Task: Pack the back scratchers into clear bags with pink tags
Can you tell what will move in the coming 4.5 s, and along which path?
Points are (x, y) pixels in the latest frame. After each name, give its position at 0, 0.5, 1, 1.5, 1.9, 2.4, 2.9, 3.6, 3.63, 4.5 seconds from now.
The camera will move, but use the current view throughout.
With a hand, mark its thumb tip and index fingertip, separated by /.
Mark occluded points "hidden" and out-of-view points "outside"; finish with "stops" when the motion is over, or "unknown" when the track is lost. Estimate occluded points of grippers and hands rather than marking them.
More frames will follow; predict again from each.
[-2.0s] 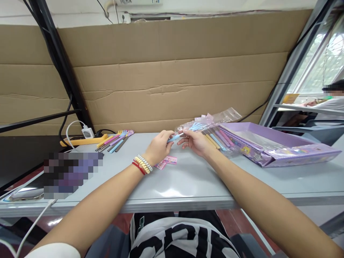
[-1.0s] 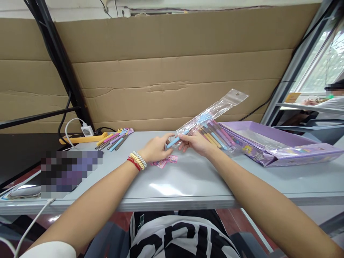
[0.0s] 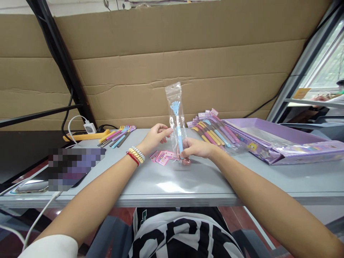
blue back scratcher: (178, 130) (164, 131) (163, 129) (162, 122) (158, 125) (163, 125) (167, 124) (169, 138) (169, 137) (164, 140)
clear plastic bag: (177, 123) (160, 124) (160, 124) (159, 117) (156, 122) (161, 121) (165, 117) (172, 134) (171, 133) (166, 140)
left hand: (174, 130)/(169, 133) (170, 130)/(164, 131) (170, 130)/(167, 131) (175, 138)/(171, 132) (169, 133)/(165, 130) (173, 139)/(170, 131) (174, 146)/(174, 132) (163, 152)/(168, 148) (163, 151)/(167, 146) (153, 149)/(157, 146)
right hand: (181, 158)/(180, 160) (176, 159)/(175, 154) (171, 152)/(170, 130) (174, 147)/(171, 130) (174, 161)/(167, 139) (172, 146)/(173, 149) (173, 144)/(176, 142) (181, 147)/(180, 147) (181, 147)/(180, 148) (188, 132)/(194, 137)

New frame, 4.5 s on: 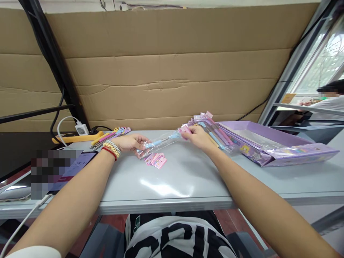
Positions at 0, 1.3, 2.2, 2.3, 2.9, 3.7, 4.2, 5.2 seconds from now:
blue back scratcher: (159, 142) (162, 143) (157, 143) (157, 143) (158, 144) (158, 144) (158, 144) (175, 125)
clear plastic bag: (161, 142) (164, 143) (161, 142) (161, 143) (162, 143) (162, 144) (163, 143) (177, 120)
pink tag: (184, 129) (189, 131) (192, 130) (192, 130) (190, 131) (185, 136) (187, 136) (186, 93)
pink tag: hidden hidden hidden hidden hidden hidden (189, 137) (182, 158)
left hand: (148, 151)/(152, 148) (146, 153)/(153, 149) (142, 151)/(149, 148) (142, 151)/(148, 149) (143, 151)/(149, 149) (143, 152)/(150, 149) (144, 152)/(150, 149) (174, 148)/(171, 141)
right hand: (184, 134)/(189, 140) (188, 135)/(193, 134) (191, 134)/(194, 127) (191, 134)/(193, 128) (190, 136)/(193, 131) (188, 139)/(190, 135) (187, 137)/(191, 134) (168, 146)/(173, 150)

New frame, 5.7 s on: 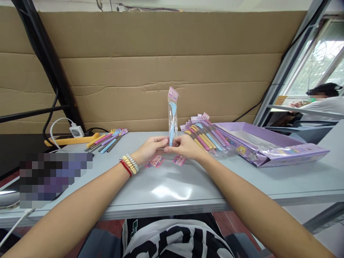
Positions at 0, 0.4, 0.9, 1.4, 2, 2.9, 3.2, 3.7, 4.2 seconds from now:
blue back scratcher: (173, 125) (182, 119) (214, 129) (216, 128) (215, 127) (218, 133) stops
clear plastic bag: (173, 120) (180, 114) (212, 127) (214, 127) (214, 125) (216, 130) stops
pink tag: (173, 95) (171, 95) (206, 114) stops
pink tag: (180, 160) (180, 160) (180, 160) (180, 160) (180, 160) (179, 160) (173, 161) (178, 161) (173, 148)
small pile of pink tags: (155, 161) (155, 161) (155, 161) (155, 161) (155, 161) (155, 161) (155, 159) (158, 159) (163, 155)
left hand: (172, 142)/(175, 142) (165, 135)/(168, 138) (160, 144)/(159, 145) (160, 147)/(158, 146) (158, 149)/(156, 147) (158, 165)/(156, 158) (158, 161)/(158, 158) (164, 155)/(161, 153) (170, 148)/(169, 153)
right hand: (165, 150)/(177, 151) (188, 137)/(193, 140) (216, 141)/(221, 142) (223, 142)/(222, 139) (215, 137)/(219, 136) (180, 160)/(188, 156) (172, 161)/(181, 158) (175, 167)/(179, 158) (169, 154)/(177, 151)

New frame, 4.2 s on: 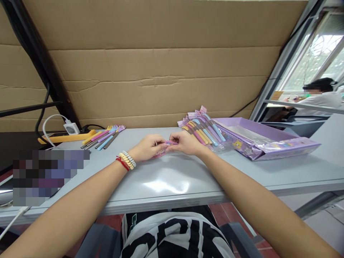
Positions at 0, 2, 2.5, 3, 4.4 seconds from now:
small pile of pink tags: (161, 150) (155, 149) (156, 149) (154, 150) (153, 154)
clear plastic bag: hidden hidden (241, 133) (243, 111) (173, 134)
left hand: (168, 144)/(166, 148) (154, 141)/(152, 146) (154, 143)/(153, 148) (150, 142)/(154, 143) (123, 137)/(121, 138)

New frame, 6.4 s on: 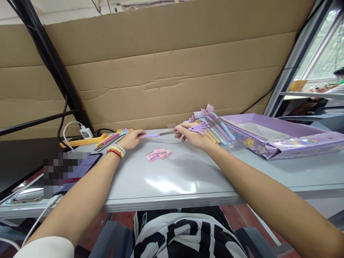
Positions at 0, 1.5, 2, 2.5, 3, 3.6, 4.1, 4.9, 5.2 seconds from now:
purple back scratcher: (172, 133) (175, 130) (183, 139) (183, 134) (187, 142) (185, 142) (185, 144) (173, 137) (171, 136)
left hand: (145, 137)/(146, 137) (160, 137)/(159, 142) (172, 146)/(173, 151) (170, 144)/(167, 150) (177, 149)/(172, 151) (177, 145)/(170, 157) (177, 150)/(173, 155) (161, 138)/(158, 144) (163, 138)/(160, 141)
right hand: (176, 127)/(174, 133) (196, 114)/(200, 121) (198, 124)/(200, 130) (193, 121)/(194, 128) (190, 129)/(194, 133) (190, 130)/(193, 132) (187, 134)/(191, 137) (183, 140)/(183, 132) (180, 138)/(183, 131)

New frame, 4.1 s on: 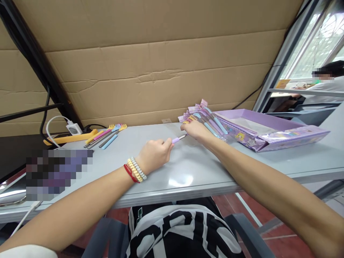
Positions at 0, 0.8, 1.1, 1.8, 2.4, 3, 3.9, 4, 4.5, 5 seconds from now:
purple back scratcher: (180, 138) (167, 132) (166, 130) (172, 129) (178, 132) (175, 135) (185, 129) (185, 129) (181, 131) (168, 136)
clear plastic bag: (176, 132) (176, 132) (176, 132) (176, 132) (176, 132) (176, 132) (175, 133) (174, 133) (167, 117) (138, 112)
left hand: (172, 144)/(168, 149) (155, 132)/(153, 139) (158, 132)/(154, 136) (164, 135)/(163, 142) (157, 149)/(154, 148) (153, 142)/(148, 144) (139, 143)/(140, 144) (136, 142)/(137, 143) (151, 131)/(148, 136) (167, 134)/(170, 137)
right hand: (182, 128)/(186, 132) (177, 134)/(177, 126) (175, 132)/(177, 125) (170, 127)/(169, 126) (171, 128)/(174, 135) (172, 137)/(173, 142) (182, 144)/(191, 141) (183, 144)/(191, 141) (182, 140)/(183, 137) (164, 145)/(170, 142)

